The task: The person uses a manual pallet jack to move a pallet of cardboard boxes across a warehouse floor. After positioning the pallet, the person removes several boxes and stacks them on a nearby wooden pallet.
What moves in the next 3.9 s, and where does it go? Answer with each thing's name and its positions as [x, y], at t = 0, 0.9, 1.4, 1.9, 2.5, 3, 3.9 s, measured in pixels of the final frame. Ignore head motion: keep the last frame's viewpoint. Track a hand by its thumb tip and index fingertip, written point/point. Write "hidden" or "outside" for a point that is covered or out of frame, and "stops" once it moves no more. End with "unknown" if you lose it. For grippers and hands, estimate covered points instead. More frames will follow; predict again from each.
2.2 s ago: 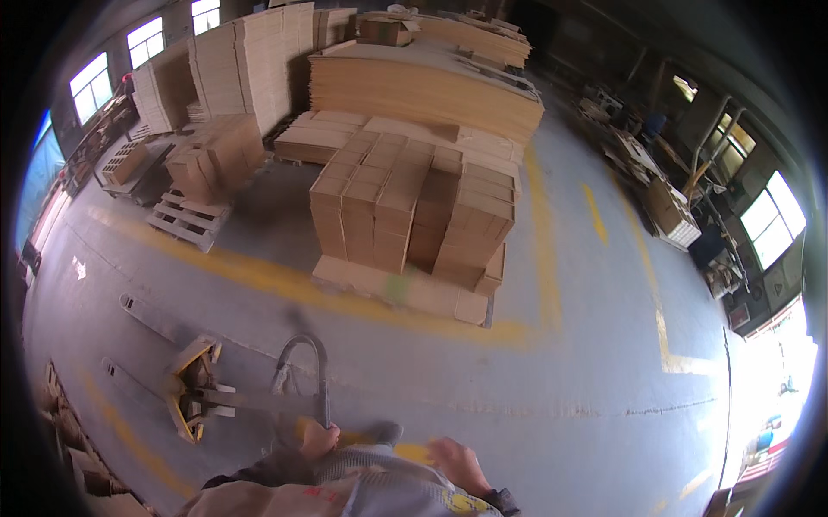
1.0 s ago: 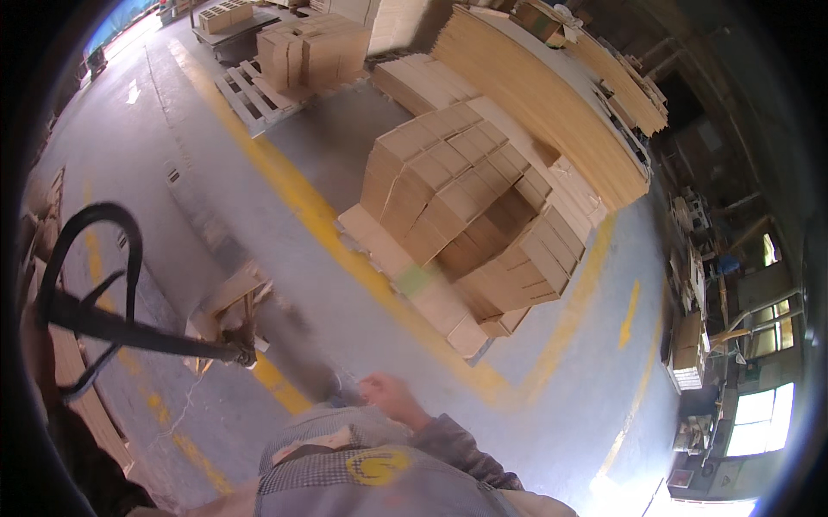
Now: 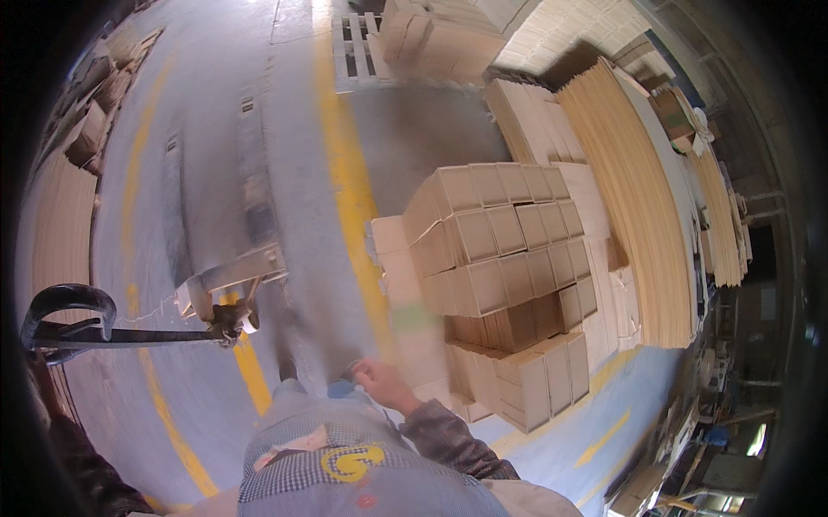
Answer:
left hand: [62, 363]/[59, 363] [357, 260]/[358, 262] [400, 234]/[399, 230] [407, 229]/[408, 219] [407, 226]/[410, 218] [408, 228]/[417, 224] [420, 214]/[421, 206]
right hand: [358, 374]/[358, 371] [475, 208]/[483, 196] [473, 206]/[490, 199] [478, 218]/[496, 212] [482, 221]/[501, 216] [484, 222]/[504, 217] [488, 224]/[509, 218]

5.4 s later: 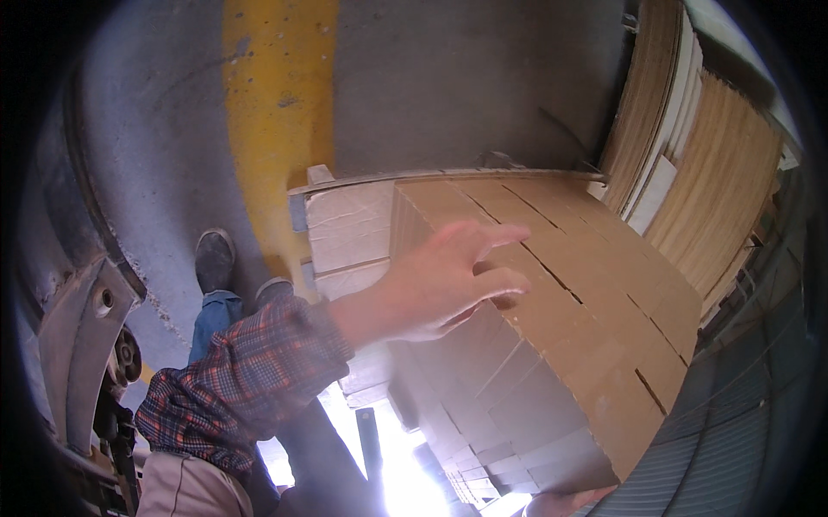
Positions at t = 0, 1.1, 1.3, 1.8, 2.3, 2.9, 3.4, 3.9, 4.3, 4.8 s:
left hand: [493, 307]/[521, 272] [538, 372]/[586, 381] [539, 389]/[584, 391] [565, 425]/[578, 394] [552, 427]/[577, 388] [385, 249]/[380, 203] [390, 222]/[412, 194] [389, 231]/[419, 212] [389, 256]/[420, 218] [408, 265]/[422, 226]
right hand: [580, 477]/[608, 462] [584, 461]/[611, 428] [583, 463]/[610, 428] [569, 453]/[601, 424] [567, 448]/[603, 422] [566, 453]/[610, 449] [555, 453]/[598, 457] [558, 455]/[598, 458] [560, 458]/[596, 460] [568, 462]/[603, 462]

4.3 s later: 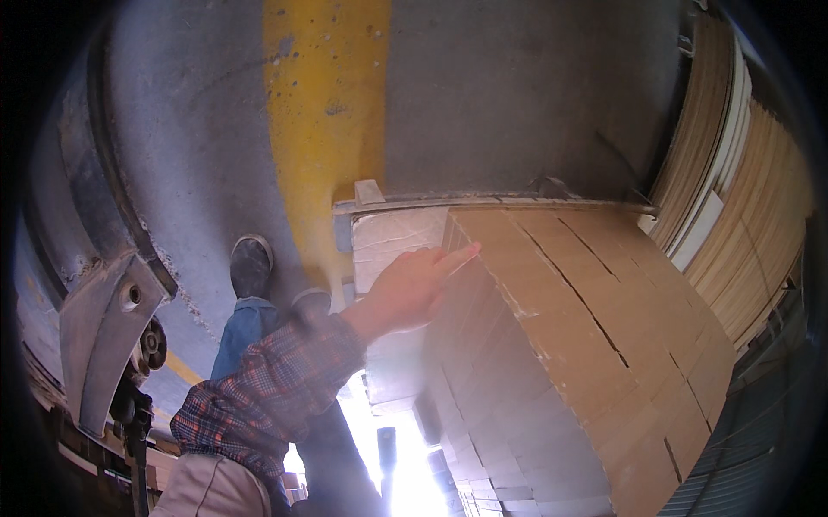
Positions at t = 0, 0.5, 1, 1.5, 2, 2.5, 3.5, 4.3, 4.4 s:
left hand: [438, 286]/[473, 250] [456, 298]/[475, 258] [450, 290]/[461, 252] [461, 292]/[474, 267] [487, 299]/[474, 273] [491, 316]/[500, 323] [510, 371]/[526, 372] [487, 397]/[519, 397] [484, 397]/[518, 394]
right hand: [573, 498]/[607, 503] [580, 502]/[612, 505] [589, 505]/[618, 506] [596, 511]/[624, 510] outside outside [600, 514]/[641, 516] [592, 506]/[635, 503] [588, 503]/[634, 498]

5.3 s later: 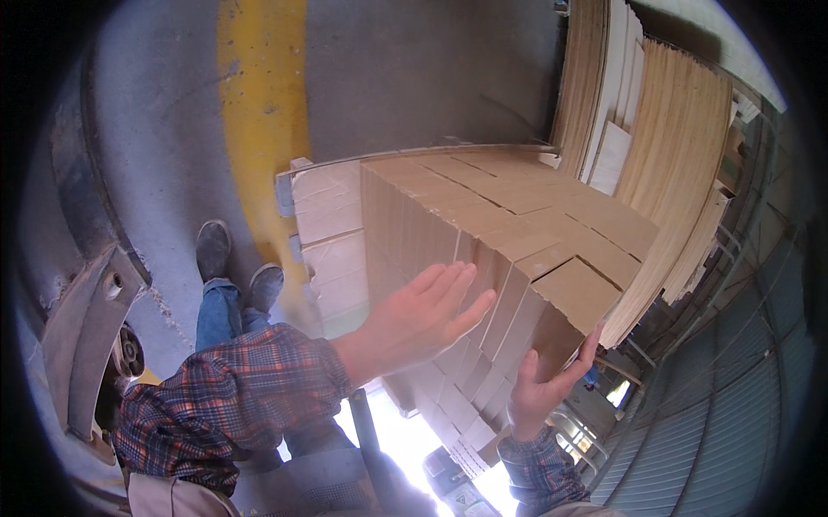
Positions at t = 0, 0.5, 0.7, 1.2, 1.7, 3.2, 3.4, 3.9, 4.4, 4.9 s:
manual pallet jack with black handle: [85, 313] [85, 313] [85, 313] [85, 313] [85, 313] [85, 313] [85, 313] [98, 383] [87, 325] [111, 420]
left hand: [449, 319]/[488, 292] [455, 317]/[499, 296] [456, 319]/[503, 298] [455, 339]/[482, 323] [452, 345]/[473, 321] outside/[313, 509] [291, 509]/[280, 500] unknown
right hand: [532, 357]/[594, 329] [536, 354]/[599, 329] [534, 356]/[596, 330] [530, 351]/[591, 327] [513, 339]/[574, 319] [306, 481]/[303, 469] [296, 485]/[293, 475] [299, 495]/[297, 488] [279, 499]/[276, 494] outside

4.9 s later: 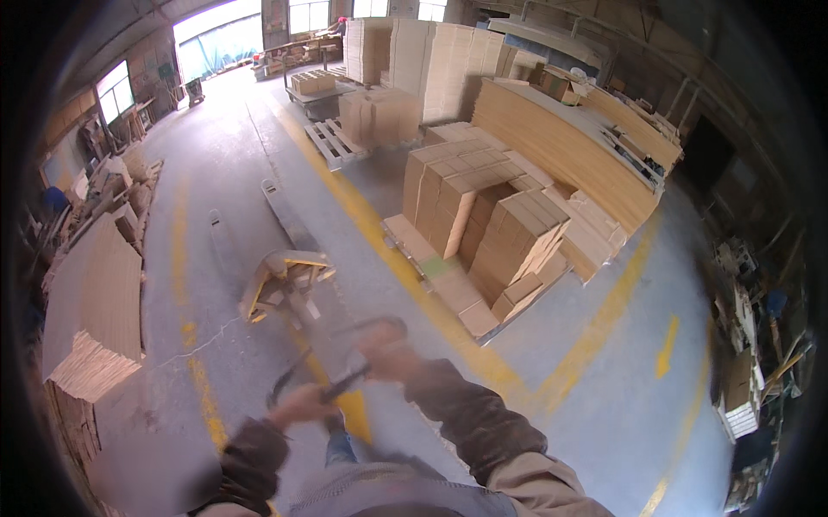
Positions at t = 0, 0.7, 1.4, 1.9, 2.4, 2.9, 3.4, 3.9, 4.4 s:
manual pallet jack with black handle: [285, 279] [301, 326] [368, 427] [458, 476] [531, 473] [595, 459] [638, 445] [672, 463] [692, 461]
left hand: [333, 407]/[325, 401] [394, 514]/[386, 510] outside outside [674, 480]/[674, 481] [705, 447]/[704, 450] [724, 429]/[722, 426] [746, 441]/[741, 435] [755, 456]/[750, 455]
right hand: [374, 382]/[370, 354] [435, 481]/[435, 481] outside outside/[653, 511] [688, 510]/[687, 508] [726, 449]/[726, 444] [736, 421]/[737, 413] [747, 416]/[749, 409] [754, 432]/[755, 428]

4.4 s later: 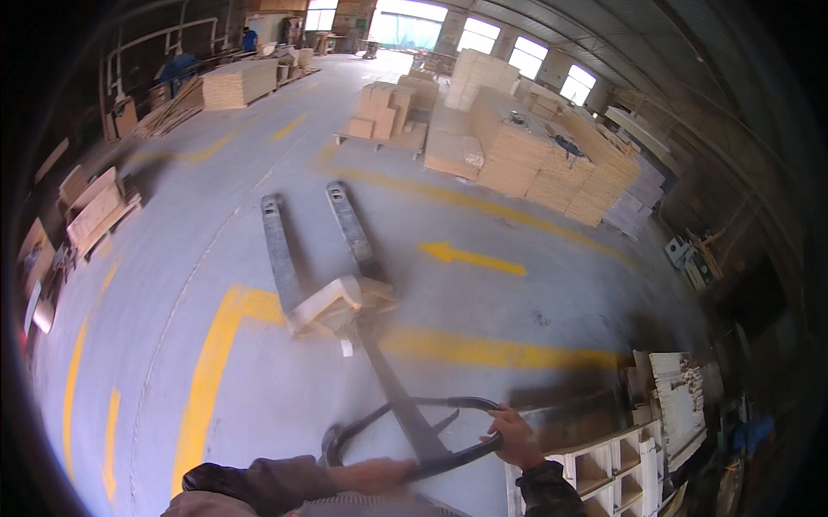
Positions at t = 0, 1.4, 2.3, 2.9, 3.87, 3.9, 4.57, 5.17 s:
manual pallet jack with black handle: [340, 305] outside [249, 475] [223, 271] [299, 144] [302, 143] [316, 107] [347, 98]
left hand: [410, 490]/[408, 471] [139, 457]/[142, 458] [125, 484]/[109, 468] [151, 235]/[151, 236] [273, 120]/[271, 123] [273, 118]/[272, 121] [292, 93]/[290, 96] [334, 81]/[332, 83]
right hand: [479, 438]/[489, 431] outside [290, 436]/[315, 448] [300, 235]/[308, 235] [365, 118]/[368, 119] [363, 115]/[367, 116] [354, 107]/[355, 105] [387, 90]/[387, 91]

